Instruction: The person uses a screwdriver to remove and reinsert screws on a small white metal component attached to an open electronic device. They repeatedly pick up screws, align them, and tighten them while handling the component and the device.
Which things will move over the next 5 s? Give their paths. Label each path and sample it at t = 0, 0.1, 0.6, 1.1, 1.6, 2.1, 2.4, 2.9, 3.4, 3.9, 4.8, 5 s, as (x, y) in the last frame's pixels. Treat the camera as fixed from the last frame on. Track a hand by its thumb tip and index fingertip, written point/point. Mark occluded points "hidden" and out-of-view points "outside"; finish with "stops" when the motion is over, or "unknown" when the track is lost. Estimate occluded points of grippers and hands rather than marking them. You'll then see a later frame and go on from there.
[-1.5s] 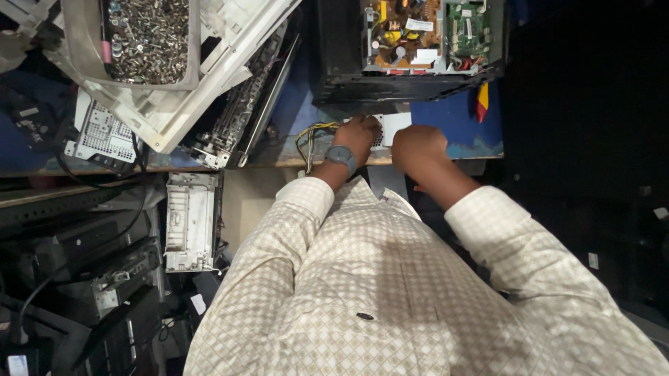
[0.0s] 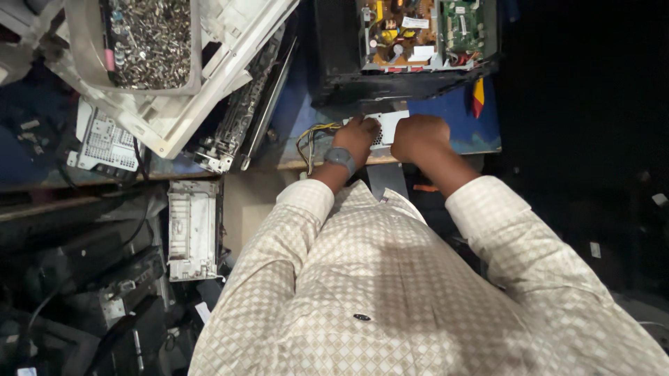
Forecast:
green-handled screwdriver: hidden hidden (392, 173) (390, 177) (388, 162) (404, 171) (415, 178) (402, 186) (405, 185) (428, 172) stops
small white metal power supply with wires: (378, 129) (376, 130) (378, 143) stops
small silver screw: hidden hidden hidden hidden outside (587, 132) (522, 147) (423, 169) (403, 157) (380, 144) (377, 141) (372, 141)
left hand: (365, 147)/(378, 130) (364, 147)/(378, 130) (383, 159)/(394, 155) (395, 149)/(392, 166) (402, 163)/(402, 162) (408, 166)/(410, 160) (436, 178)/(439, 165) (427, 183)/(427, 178) (399, 154)/(403, 154) (366, 142)/(372, 135) (375, 142)/(380, 138) (373, 143)/(378, 138)
right hand: (402, 146)/(408, 140) (407, 148)/(413, 142) (402, 185)/(402, 184) (562, 145)/(565, 137) outside outside (487, 158)/(482, 158) (426, 179)/(418, 185) (412, 202)/(402, 186) (440, 187)/(433, 176) (436, 186)/(422, 184) (436, 187)/(425, 182)

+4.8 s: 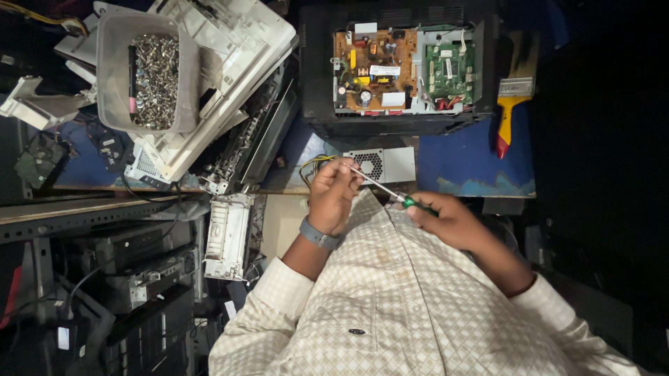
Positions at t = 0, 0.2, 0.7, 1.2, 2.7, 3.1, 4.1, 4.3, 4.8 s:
green-handled screwdriver: (398, 196) (398, 196) (403, 196) (382, 187) hidden hidden hidden hidden hidden
small white metal power supply with wires: (379, 165) (379, 165) (379, 165) (379, 165) (364, 161) (358, 161) stops
small silver screw: (347, 166) (345, 165) (350, 184) hidden hidden hidden hidden hidden hidden
left hand: (344, 167)/(351, 163) (345, 167)/(351, 163) (345, 185)/(350, 182) (337, 188)/(341, 183) (335, 145)/(340, 137) (337, 149)/(338, 143) (334, 146)/(340, 140) (331, 142)/(339, 122) (334, 142)/(340, 129)
right hand: (407, 212)/(398, 208) (408, 213)/(402, 207) (416, 207)/(422, 203) (392, 199)/(397, 185) (323, 142)/(320, 125) (318, 138)/(345, 135) (319, 129)/(350, 135) (329, 144)/(316, 129) (325, 141)/(325, 136)

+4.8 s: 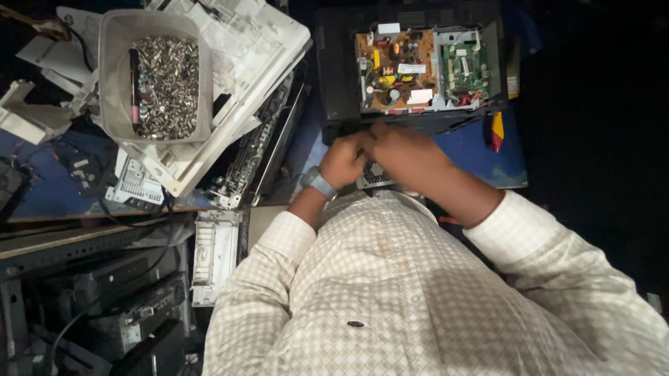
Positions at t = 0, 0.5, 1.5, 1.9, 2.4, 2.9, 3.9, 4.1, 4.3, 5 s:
left hand: (370, 154)/(375, 142) (367, 154)/(376, 141) (371, 157)/(375, 149) (372, 160)/(370, 151) (371, 156)/(373, 150) (372, 156)/(372, 149) (369, 155)/(371, 140) (367, 152)/(369, 145) (364, 151)/(367, 143) (369, 189)/(365, 154)
right hand: (377, 154)/(374, 148) (372, 156)/(373, 132) (368, 156)/(392, 146) (362, 138)/(387, 147) (363, 148)/(388, 151) (362, 141)/(379, 141) (380, 159)/(373, 150) (379, 156)/(374, 149) (372, 148)/(374, 144) (387, 162)/(386, 158)

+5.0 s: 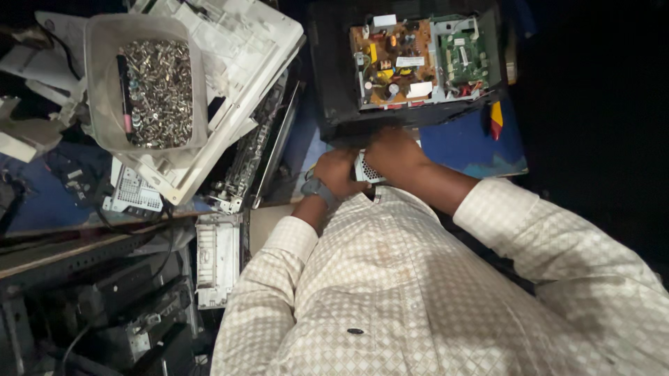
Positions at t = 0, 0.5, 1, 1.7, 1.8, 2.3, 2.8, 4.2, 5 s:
green-handled screwdriver: hidden hidden (400, 158) (430, 191) (423, 191) (386, 192) (381, 190) (424, 200) (406, 198)
small silver screw: hidden hidden hidden hidden outside outside outside (466, 195) hidden
left hand: (367, 188)/(361, 153) (368, 189)/(363, 153) (367, 184)/(352, 143) (413, 189)/(417, 200) (405, 186)/(407, 196) (402, 185)/(401, 194) (398, 183)/(398, 191) (450, 202)/(453, 191) (419, 191)/(420, 191)
right hand: (383, 160)/(382, 156) (375, 165)/(376, 162) (407, 169)/(414, 166) (502, 175)/(503, 174) (589, 156)/(586, 153) outside outside (465, 194)/(456, 194) (418, 229)/(409, 208)

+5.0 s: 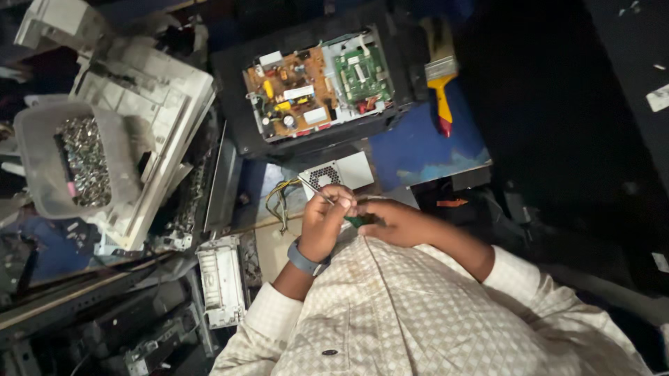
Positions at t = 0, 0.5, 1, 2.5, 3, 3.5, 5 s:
green-handled screwdriver: (340, 208) (375, 208) (368, 206) (295, 207) (286, 192) (288, 191) hidden
small white metal power supply with wires: (337, 175) (337, 175) (337, 175) (337, 175) (334, 161) (333, 160) (324, 164)
left hand: (347, 200)/(349, 199) (292, 197)/(294, 192) (309, 201)/(314, 195) (300, 215)/(303, 203) (303, 193)/(306, 190) (302, 192)/(308, 187) (296, 197)/(295, 187)
right hand: (358, 236)/(350, 216) (383, 221)/(382, 206) (379, 220)/(375, 204) (300, 218)/(294, 200) (289, 201)/(282, 183) (292, 200)/(284, 183) (276, 199)/(297, 191)

